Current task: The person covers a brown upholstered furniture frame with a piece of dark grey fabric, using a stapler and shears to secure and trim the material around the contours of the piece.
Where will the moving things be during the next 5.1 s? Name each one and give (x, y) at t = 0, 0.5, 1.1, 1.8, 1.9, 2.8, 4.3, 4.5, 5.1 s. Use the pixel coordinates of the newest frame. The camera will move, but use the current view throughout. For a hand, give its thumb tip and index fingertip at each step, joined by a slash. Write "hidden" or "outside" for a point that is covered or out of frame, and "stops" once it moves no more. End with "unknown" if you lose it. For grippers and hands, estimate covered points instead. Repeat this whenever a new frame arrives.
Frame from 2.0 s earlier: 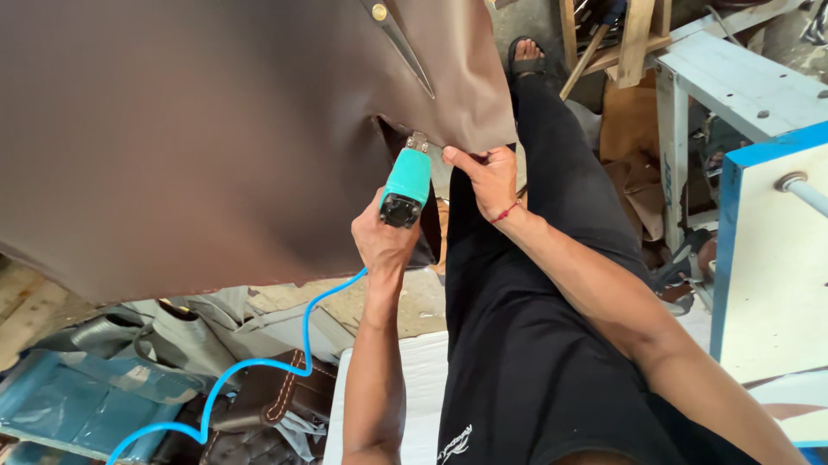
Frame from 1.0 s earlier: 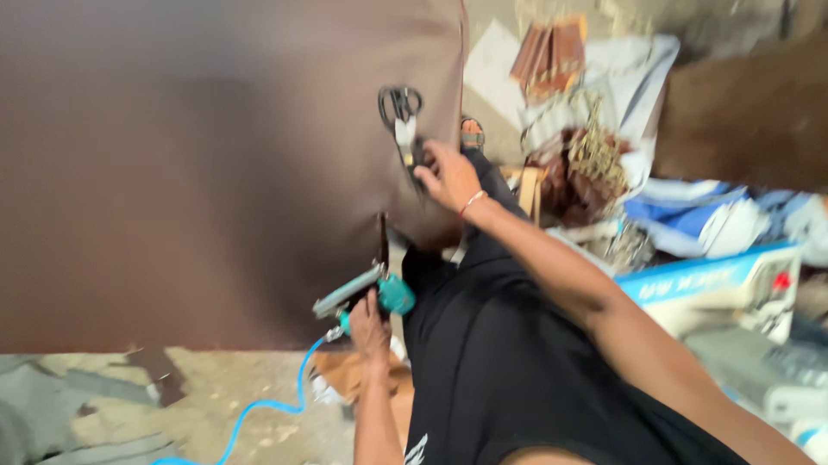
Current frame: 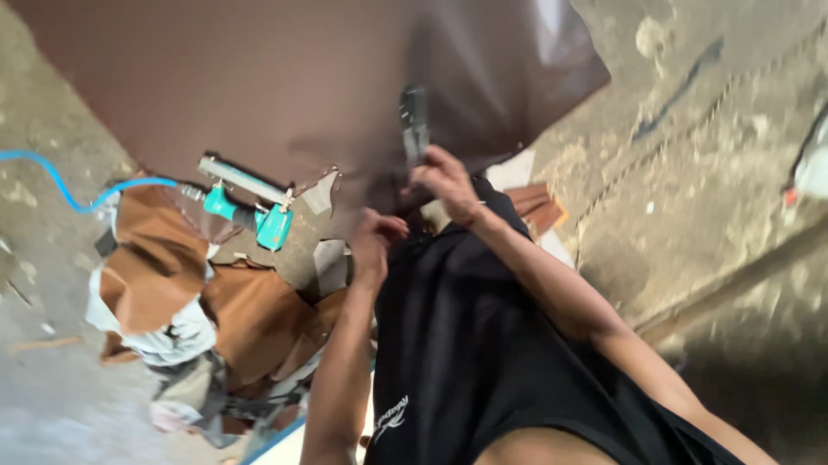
black-handled shears: (415, 139) (470, 100) (425, 143) (444, 139) (446, 150) (554, 185) (509, 149) (506, 149) (481, 154)
large grey-brown upholstery sheet: (330, 84) (412, 116) (391, 116) (423, 79) (423, 79) (367, 87) (360, 86) (356, 86) (343, 86)
left hand: (380, 213)/(400, 220) (397, 168)/(383, 168) (412, 189)/(413, 194) (469, 187)/(466, 189) (496, 212)/(484, 212) (591, 181)/(586, 190) (546, 145)/(544, 148) (542, 143)/(540, 147) (517, 144)/(519, 150)
right hand: (416, 173)/(412, 164) (470, 123)/(481, 108) (440, 172)/(446, 153) (442, 143)/(447, 146) (446, 155)/(456, 157) (467, 148)/(469, 151) (459, 161)/(465, 163) (456, 162)/(459, 169) (438, 166)/(442, 171)

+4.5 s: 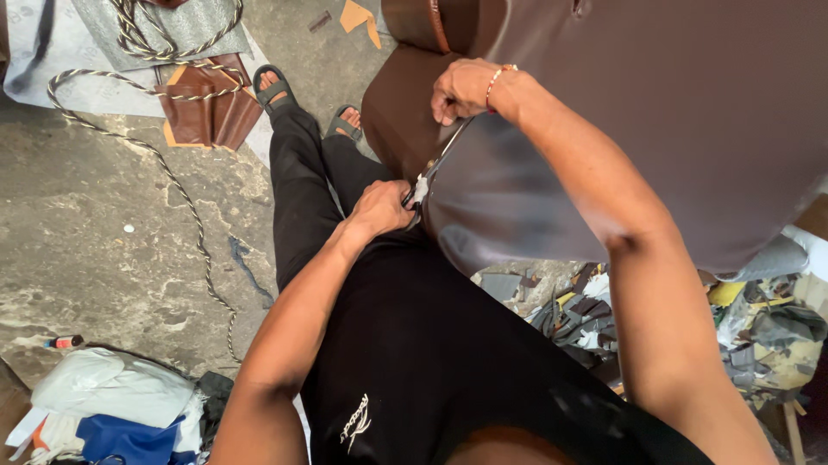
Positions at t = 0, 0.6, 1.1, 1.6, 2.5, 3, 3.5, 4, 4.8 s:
black-handled shears: (428, 173) (442, 149) (454, 131) (455, 125) (455, 119) (423, 141) (428, 133) (445, 128) (457, 110)
large grey-brown upholstery sheet: (640, 123) (650, 114) (666, 92) (671, 85) (673, 84) (679, 66) (665, 69) (675, 68) (681, 80)
left hand: (415, 208)/(404, 202) (430, 187)/(416, 183) (440, 167)/(432, 160) (438, 166)/(431, 154) (434, 158)/(429, 150) (406, 188)/(397, 171) (412, 180)/(401, 161) (426, 170)/(418, 156) (430, 151)/(429, 139)
right hand: (453, 120)/(440, 114) (464, 98)/(452, 96) (461, 75)/(451, 71) outside outside (580, 93)/(567, 77) (509, 32)/(517, 23) (498, 36)/(507, 18) (496, 29)/(499, 7)

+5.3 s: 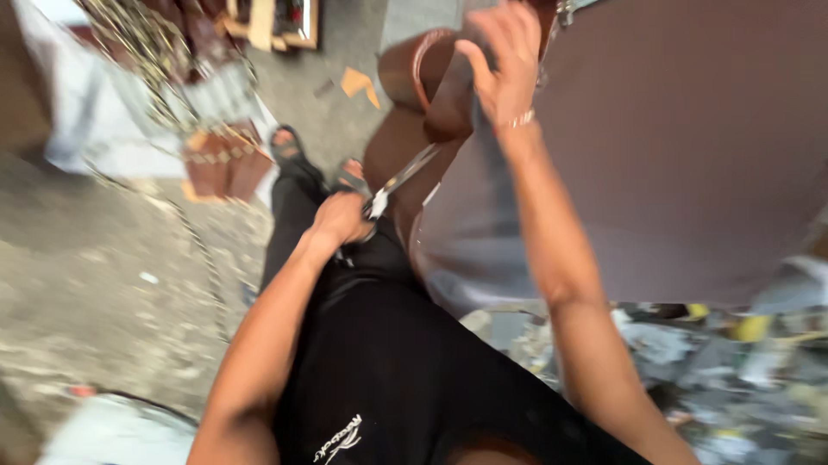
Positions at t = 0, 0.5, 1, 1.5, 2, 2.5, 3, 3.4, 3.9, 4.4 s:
black-handled shears: (391, 189) (352, 88) (370, 39) (405, 53) (409, 68) (427, 97) (429, 102) (418, 92) (434, 111) (432, 108)
large grey-brown upholstery sheet: (627, 155) (527, 213) (492, 167) (499, 158) (503, 155) (514, 151) (512, 149) (506, 144) stops
left hand: (367, 219)/(360, 183) (310, 79)/(316, 68) outside (374, 33)/(384, 37) (371, 45)/(383, 49) (390, 70)/(397, 79) (396, 79)/(409, 72) (385, 65)/(401, 59) (408, 97)/(420, 82) (408, 99)/(421, 78)
right hand: (465, 46)/(481, 27) (422, 144)/(409, 135) (406, 126)/(403, 131) (408, 123)/(402, 126) (408, 123)/(406, 128) (414, 129)/(412, 134) (413, 129)/(410, 136) (409, 140)/(409, 147) stops

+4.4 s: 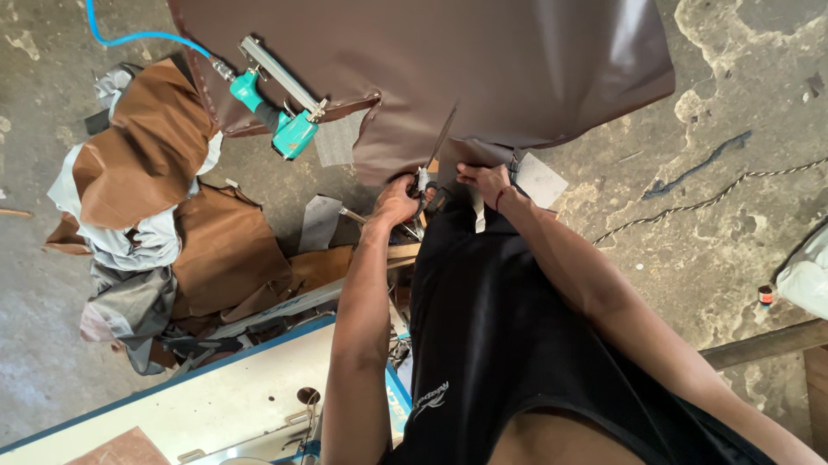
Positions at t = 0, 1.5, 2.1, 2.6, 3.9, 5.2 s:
black-handled shears: (428, 163) (495, 172) (493, 133) (487, 133) (514, 211) (616, 16)
large grey-brown upholstery sheet: (433, 71) outside (432, 6) (426, 21) (427, 49) (427, 49)
small white-backed fabric offcut: hidden (412, 124) (429, 103) (420, 118) outside hidden
left hand: (431, 193)/(411, 178) (523, 193)/(503, 187) (531, 139)/(507, 149) (528, 143)/(513, 148) (555, 221)/(538, 226) (441, 136)/(429, 111)
right hand: (461, 165)/(464, 159) (445, 112)/(409, 139) (427, 118)/(426, 124) (416, 133)/(413, 139) outside (607, 38)/(636, 9)

